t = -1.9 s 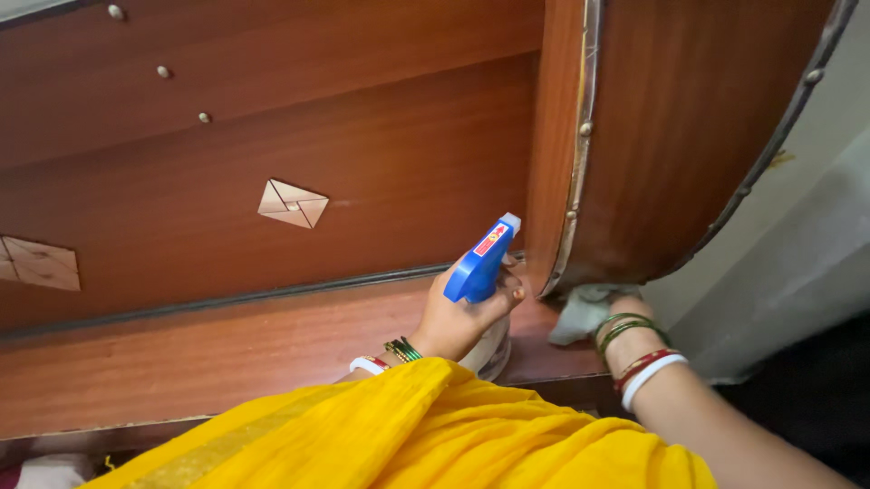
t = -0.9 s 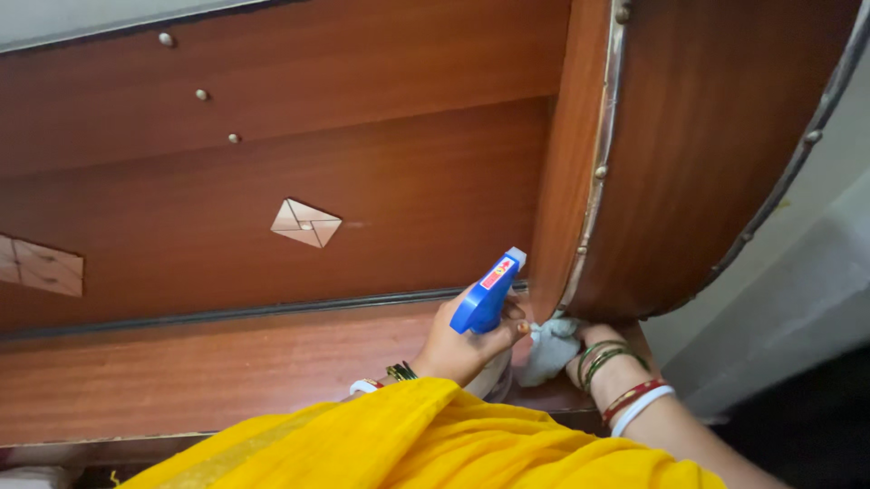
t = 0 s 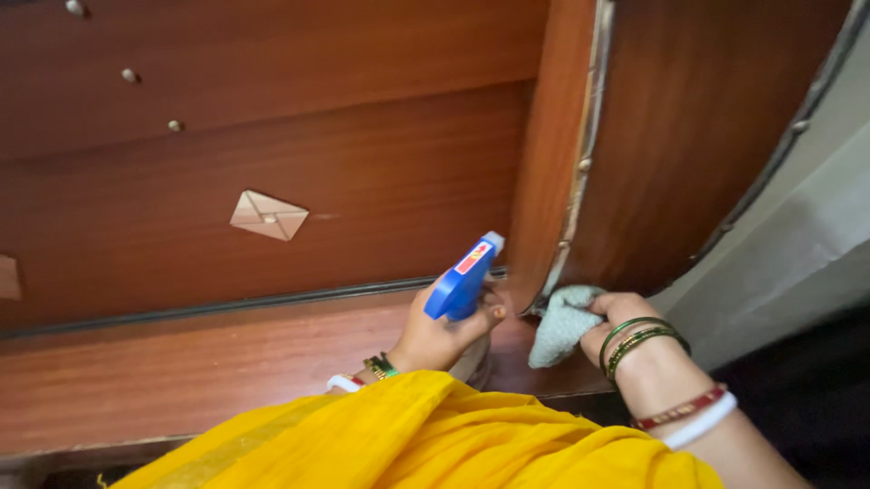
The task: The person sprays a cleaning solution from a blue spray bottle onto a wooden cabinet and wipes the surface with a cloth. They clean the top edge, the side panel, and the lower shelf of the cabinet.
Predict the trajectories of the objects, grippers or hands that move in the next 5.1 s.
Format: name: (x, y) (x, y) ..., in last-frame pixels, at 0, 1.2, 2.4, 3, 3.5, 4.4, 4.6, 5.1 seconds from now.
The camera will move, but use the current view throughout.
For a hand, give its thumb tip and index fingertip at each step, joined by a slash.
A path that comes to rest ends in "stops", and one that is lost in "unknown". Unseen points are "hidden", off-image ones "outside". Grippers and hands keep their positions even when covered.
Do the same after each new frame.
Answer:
spray bottle with blue trigger head: (462, 306) (453, 303) (451, 314) (439, 316) (443, 322) (371, 315) (340, 315) (337, 290)
pale green cleaning cloth: (565, 322) (678, 174) (605, 134) (738, 6) (560, 29) (598, 200) (548, 217) (538, 220)
left hand: (500, 315)/(491, 284) (491, 305)/(483, 279) (487, 318)/(480, 294) (474, 322)/(468, 293) (480, 328)/(474, 303) (414, 290)/(389, 284) (380, 278)/(340, 261) (321, 275)/(215, 209)
right hand: (598, 298)/(588, 293) (680, 208)/(735, 120) (614, 171)/(580, 124) (813, 21)/outside (588, 45)/outside (659, 123)/(584, 77) (587, 149)/(533, 99) (582, 145)/(553, 87)

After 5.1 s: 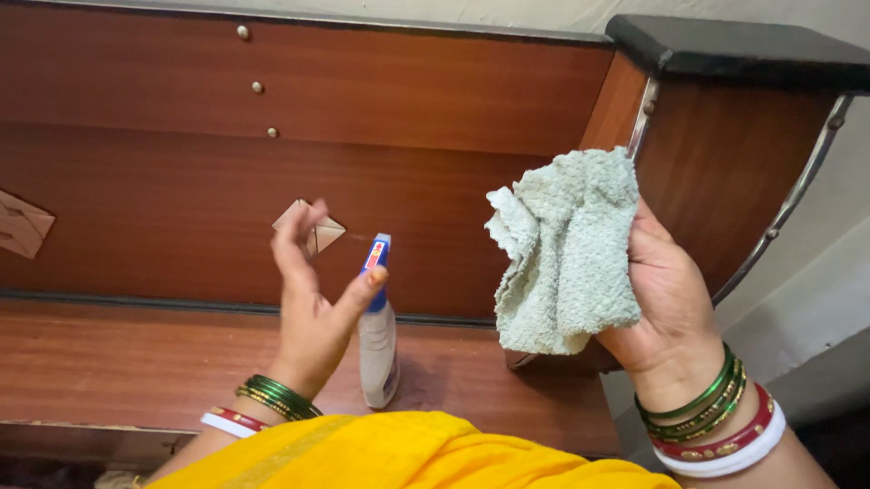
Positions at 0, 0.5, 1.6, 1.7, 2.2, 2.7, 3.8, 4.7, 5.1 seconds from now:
pale green cleaning cloth: (564, 254) (546, 243) (582, 197) (610, 153) (586, 233) (586, 232) (551, 208) (561, 206) (497, 263)
left hand: (381, 268)/(305, 199) (535, 176)/(511, 178) (587, 173)/(592, 130) (607, 120)/(605, 84) (588, 233)/(602, 191) (588, 256)/(608, 209) (549, 194)/(552, 163) (564, 185)/(564, 155) (493, 230)/(505, 202)
right hand: (607, 204)/(592, 159) (623, 210)/(627, 181) (688, 182)/(761, 125) (690, 182)/(763, 125) (685, 182)/(758, 126) (674, 184)/(749, 127) (673, 183)/(750, 124) (655, 190)/(723, 132) (585, 239)/(633, 179)

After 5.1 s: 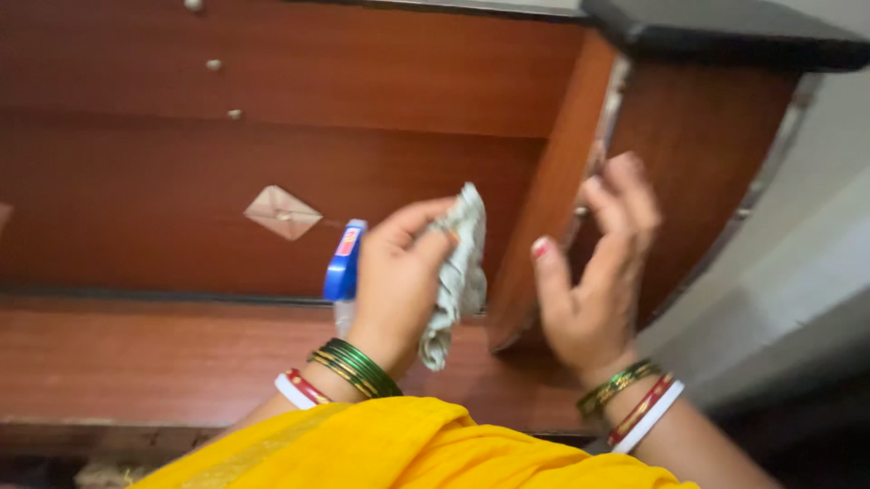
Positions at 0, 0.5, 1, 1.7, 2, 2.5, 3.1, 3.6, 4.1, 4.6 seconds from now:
spray bottle with blue trigger head: (344, 292) (371, 338) (451, 359) (547, 404) (571, 405) (604, 386) (625, 358) stops
pale green cleaning cloth: (458, 272) (316, 218) (411, 253) (521, 286) (545, 219) (540, 206) (524, 273) (577, 121) (570, 233) (547, 305)
left hand: (454, 237)/(467, 207) (288, 171)/(293, 125) (401, 219)/(412, 188) (519, 256)/(518, 228) (533, 202)/(539, 161) (536, 177)/(540, 143) (533, 241)/(541, 226) (564, 85)/(584, 20) (561, 236)/(579, 175) (538, 329)/(556, 274)
right hand: (547, 248)/(594, 187) (343, 352)/(375, 294) (422, 379)/(447, 339) (514, 419)/(536, 365) (541, 413)/(557, 357) (576, 387)/(583, 333) (595, 355)/(603, 300) (594, 358)/(603, 305) (593, 353)/(610, 303) (592, 357)/(613, 304)

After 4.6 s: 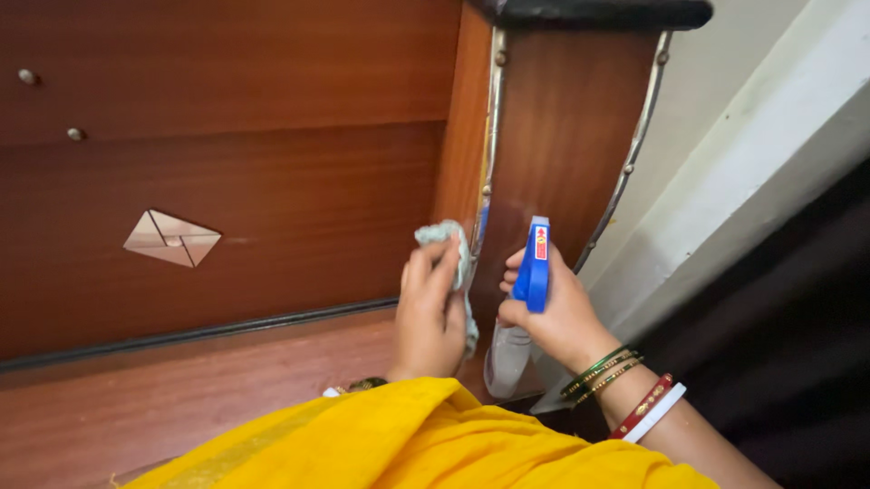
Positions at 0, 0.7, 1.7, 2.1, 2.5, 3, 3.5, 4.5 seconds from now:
spray bottle with blue trigger head: (523, 310) (521, 308) (520, 311) (517, 314) (507, 314) stops
pale green cleaning cloth: (455, 272) (448, 186) (413, 330) (433, 346) (452, 293) (424, 334) (430, 261) (428, 338)
left hand: (450, 296)/(459, 241) (439, 176)/(446, 121) (417, 306)/(423, 296) (429, 331)/(439, 319) (460, 269)/(468, 229) (422, 307)/(432, 294) (432, 226)/(446, 213) (426, 342)/(425, 306)
right hand: (502, 314)/(515, 263) (496, 314)/(517, 266) (499, 317)/(515, 269) (493, 316)/(513, 270) (485, 316)/(505, 269) (490, 319)/(506, 275) (484, 323)/(502, 277) (483, 324)/(504, 279)

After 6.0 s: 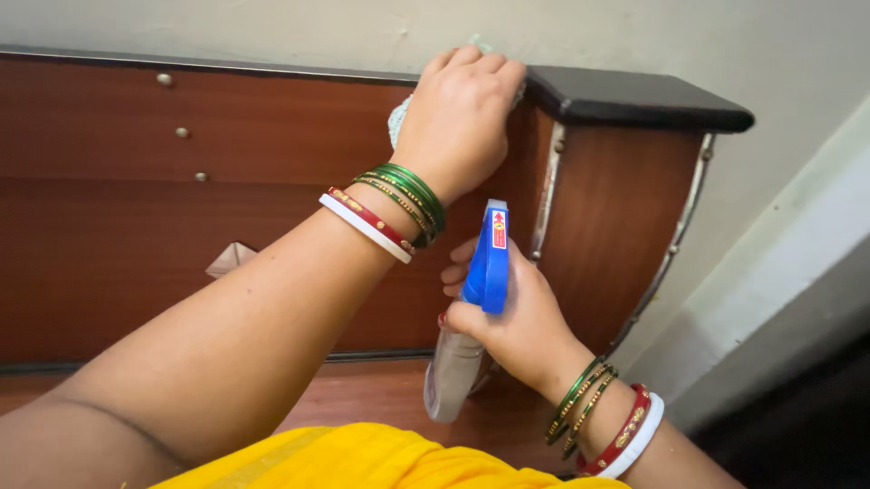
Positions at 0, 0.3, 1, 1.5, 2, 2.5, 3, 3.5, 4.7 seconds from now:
spray bottle with blue trigger head: (473, 315) (450, 283) (403, 302) (468, 309) (412, 293) (294, 319) (434, 320) (466, 328) (450, 341)
pale green cleaning cloth: (435, 102) (382, 79) (206, 89) (419, 149) (163, 66) (96, 143) (362, 141) (372, 95) (373, 112)
left hand: (488, 106)/(507, 94) (399, 101)/(422, 86) (252, 140)/(245, 65) (460, 201)/(483, 152) (217, 96)/(229, 43) (72, 152)/(56, 104) (400, 187)/(414, 112) (400, 148)/(437, 91) (435, 111)/(452, 88)
right hand: (449, 315)/(459, 260) (440, 268)/(444, 228) (367, 275)/(367, 277) (431, 279)/(434, 274) (372, 255)/(372, 256) (245, 287)/(248, 259) (402, 296)/(406, 269) (435, 304)/(439, 274) (417, 331)/(420, 298)

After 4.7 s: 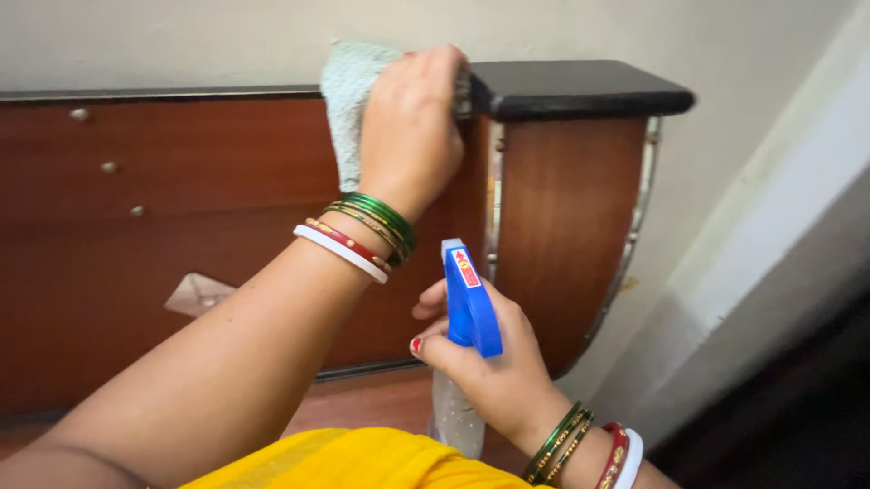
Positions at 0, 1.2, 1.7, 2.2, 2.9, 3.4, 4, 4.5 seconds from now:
spray bottle with blue trigger head: (462, 353) (441, 351) (506, 285) (512, 275) (514, 305) (520, 320) (513, 318) (522, 319)
pale green cleaning cloth: (370, 106) (168, 73) (378, 84) (414, 75) (409, 81) (496, 117) (500, 142) (467, 133)
left hand: (436, 103)/(454, 77) (225, 81)/(253, 62) (436, 87)/(462, 71) (447, 95)/(481, 82) (483, 88)/(509, 61) (499, 154)/(498, 114) (497, 123)/(492, 96) (449, 137)/(462, 89)
right hand: (426, 343)/(427, 307) (409, 336)/(411, 303) (473, 237)/(479, 207) (485, 206)/(492, 198) (484, 252)/(492, 225) (485, 283)/(493, 257) (483, 281)/(495, 255) (494, 284)/(505, 256)

